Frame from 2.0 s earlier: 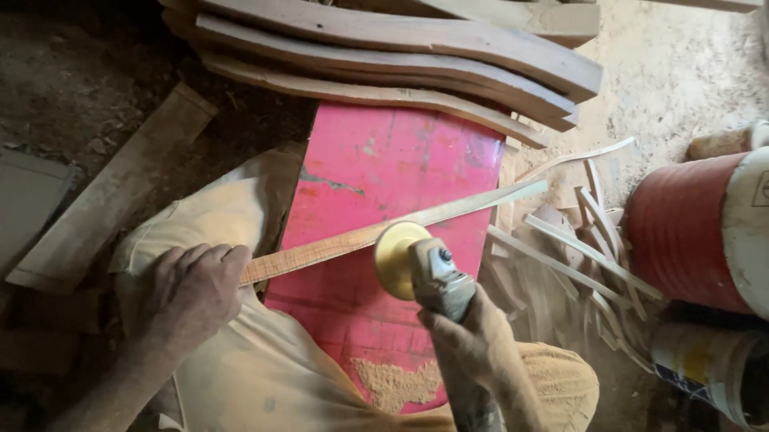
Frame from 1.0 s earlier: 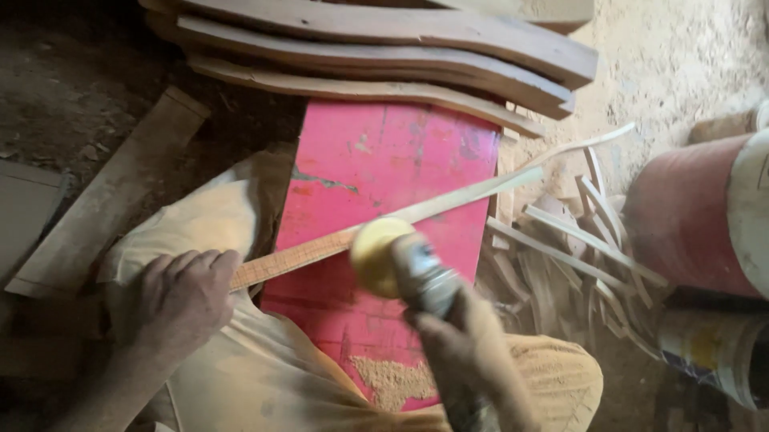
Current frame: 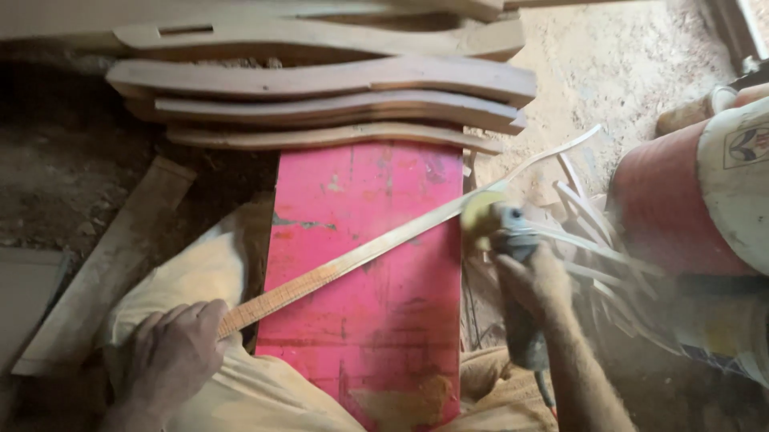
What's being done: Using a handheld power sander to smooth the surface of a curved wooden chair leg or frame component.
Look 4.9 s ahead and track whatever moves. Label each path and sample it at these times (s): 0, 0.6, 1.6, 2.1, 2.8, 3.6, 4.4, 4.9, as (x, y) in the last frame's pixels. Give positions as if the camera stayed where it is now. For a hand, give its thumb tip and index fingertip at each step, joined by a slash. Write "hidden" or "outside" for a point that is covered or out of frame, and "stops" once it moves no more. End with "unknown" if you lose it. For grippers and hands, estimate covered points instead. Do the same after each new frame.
angle grinder with yellow sanding disc: (514, 254) (517, 326) (371, 316) (433, 300) (429, 286) (554, 345) (545, 349) (489, 346)
thin curved wooden slat: (346, 260) (349, 254) (347, 249) (343, 247) (340, 244) (342, 243) (288, 296) (295, 283)
left hand: (228, 339)/(218, 316) (233, 281)/(235, 261) (245, 273)/(271, 248) (248, 269)/(270, 245) (244, 265)/(268, 242) (412, 246)/(409, 223) (290, 292)/(290, 282) (270, 310)/(255, 292)
right hand: (500, 260)/(524, 256) (501, 333)/(502, 319) (354, 337)/(397, 317) (406, 313)/(451, 303) (406, 304)/(450, 292) (569, 350)/(529, 349) (560, 351)/(524, 345) (487, 359)/(478, 346)

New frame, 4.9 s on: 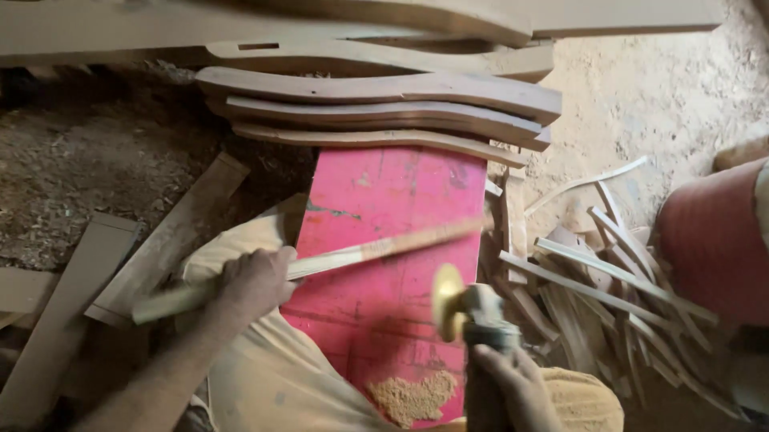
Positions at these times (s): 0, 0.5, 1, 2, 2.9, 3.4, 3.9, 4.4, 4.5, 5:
angle grinder with yellow sanding disc: (489, 342) (395, 312) (460, 287) (392, 305) (527, 257) (377, 313) (450, 288) (527, 266) (515, 268) (379, 307)
thin curved wooden slat: (320, 263) (310, 272) (305, 276) (302, 271) stops
left hand: (296, 282)/(286, 266) (280, 278)/(279, 274) (283, 278)/(281, 274) (266, 273)/(263, 274) (272, 278)/(265, 274) (266, 277)/(262, 276) (267, 280)/(262, 279) (266, 283)/(263, 279) (265, 281)/(262, 279) (264, 273)/(261, 275)
right hand: (484, 353)/(479, 342) (376, 325)/(404, 307) (439, 294)/(466, 282) (373, 319)/(393, 298) (507, 260)/(526, 259) (365, 332)/(382, 304) (429, 298)/(457, 283) (506, 263)/(531, 266) (497, 269)/(516, 267) (362, 321)/(382, 298)

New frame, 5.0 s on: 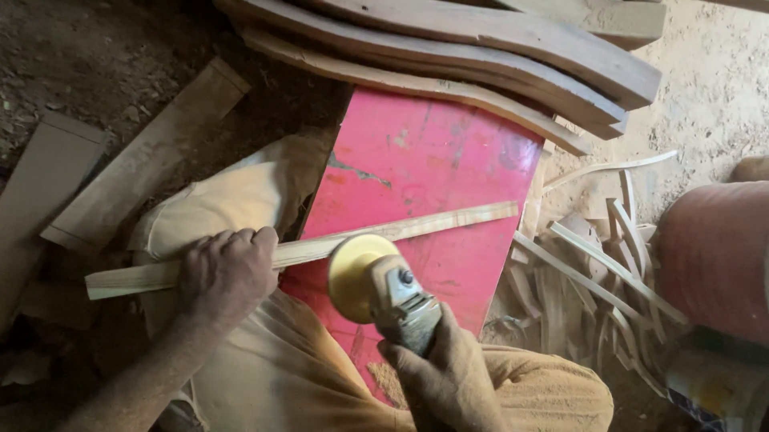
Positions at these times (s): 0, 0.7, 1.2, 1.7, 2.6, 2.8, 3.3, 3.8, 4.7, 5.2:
angle grinder with yellow sanding disc: (410, 323) (480, 295) (436, 306) (507, 286) (518, 288) (542, 282) (517, 285) (514, 288) (474, 291) (470, 288)
left hand: (263, 247)/(258, 249) (265, 245)/(261, 251) (265, 252)/(259, 252) (263, 254)/(260, 253) (262, 267)/(257, 248) (260, 266)/(259, 244) (260, 270)/(254, 252) (259, 266)/(253, 254) stops
right hand: (390, 341)/(413, 309) (456, 304)/(477, 286) (413, 318)/(440, 291) (485, 293)/(512, 276) (503, 295)/(534, 284) (524, 286)/(549, 283) (501, 293)/(530, 277) (492, 296)/(525, 284) (458, 301)/(486, 282) (454, 300)/(481, 278)

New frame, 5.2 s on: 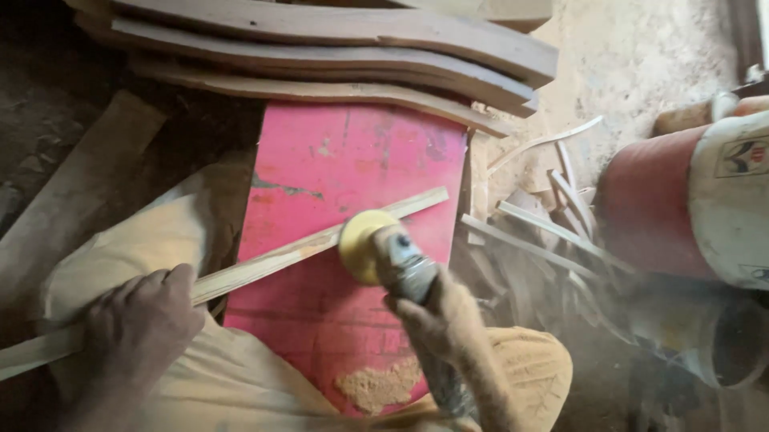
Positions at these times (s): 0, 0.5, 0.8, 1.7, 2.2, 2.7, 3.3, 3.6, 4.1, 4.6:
angle grinder with yellow sanding disc: (412, 283) (416, 289) (458, 276) (406, 302) (347, 335) (363, 315) (425, 281) (469, 255) (439, 258) (410, 291)
left hand: (190, 298)/(178, 290) (191, 301)/(180, 292) (190, 299)/(179, 291) (187, 294)/(180, 291) (185, 285)/(180, 289) (189, 288)/(185, 290) (191, 296)/(183, 290) (191, 294)/(184, 290) (187, 287)/(180, 287) (219, 283)/(213, 277)
right hand: (396, 298)/(423, 270) (399, 310)/(425, 286) (437, 288)/(469, 271) (384, 318)/(413, 290) (325, 360)/(355, 311) (348, 342)/(363, 307) (403, 294)/(432, 272) (448, 263)/(473, 249) (419, 271)/(448, 246) (407, 305)/(439, 285)

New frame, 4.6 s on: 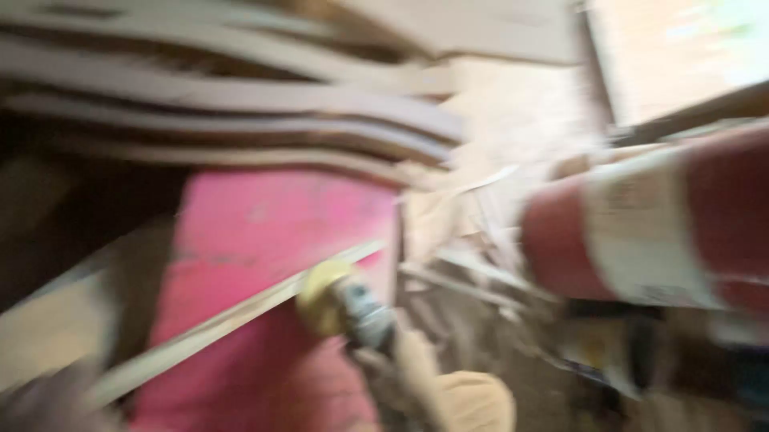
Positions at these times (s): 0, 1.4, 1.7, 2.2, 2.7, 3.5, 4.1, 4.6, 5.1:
angle grinder with yellow sanding disc: (367, 329) (411, 296) (321, 360) (319, 354) (317, 346) (186, 342) (207, 349) (269, 330) (303, 316)
thin curved wooden slat: (192, 342) (198, 331) (209, 324) (241, 285) (189, 309) (92, 330) (135, 321) (168, 311) (205, 293)
left hand: (166, 343)/(159, 338) (135, 353)/(135, 354) (138, 348)/(137, 353) outside outside outside outside outside outside
right hand: (364, 343)/(394, 319) (391, 317)/(408, 294) (309, 388)/(314, 346) unknown

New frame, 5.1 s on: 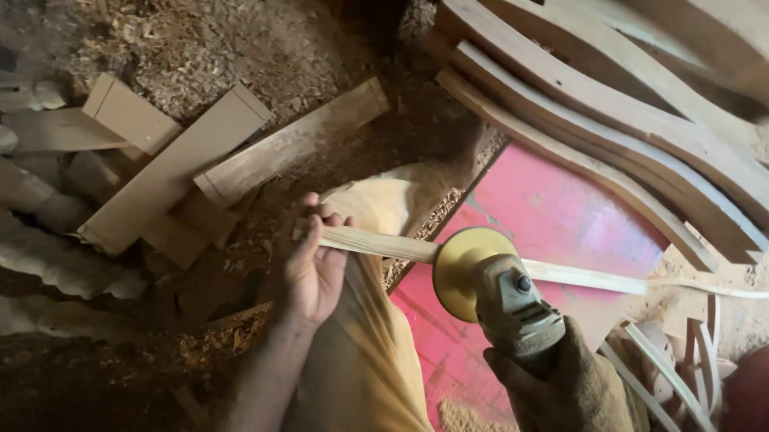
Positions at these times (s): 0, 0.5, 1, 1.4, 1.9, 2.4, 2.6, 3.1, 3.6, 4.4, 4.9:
angle grinder with yellow sanding disc: (523, 328) (555, 338) (574, 346) (589, 351) (616, 355) (648, 361) (663, 364) (696, 379) (676, 366) (579, 341) (506, 347)
thin curved wooden slat: (471, 258) (468, 262) (455, 268) (446, 271) (424, 267) (402, 261) (399, 261) (365, 254) (373, 256) (414, 257) (414, 252)
left hand: (315, 224)/(312, 200) (300, 219)/(303, 198) (285, 222)/(287, 203) (278, 226)/(278, 214) (260, 217)/(260, 221) (234, 219)/(232, 223) (233, 217)/(230, 221) (179, 222)/(189, 227) (189, 222)/(201, 224) (248, 209)/(246, 212) (269, 203)/(263, 200)
right hand: (489, 355)/(519, 316) (521, 345)/(552, 323) (546, 352)/(571, 338) (562, 356)/(590, 347) (588, 357)/(617, 348) (619, 361)/(647, 364) (633, 359)/(659, 362) (672, 370)/(692, 382) (648, 362)/(680, 362) (551, 349)/(588, 341) (492, 380)/(527, 339)

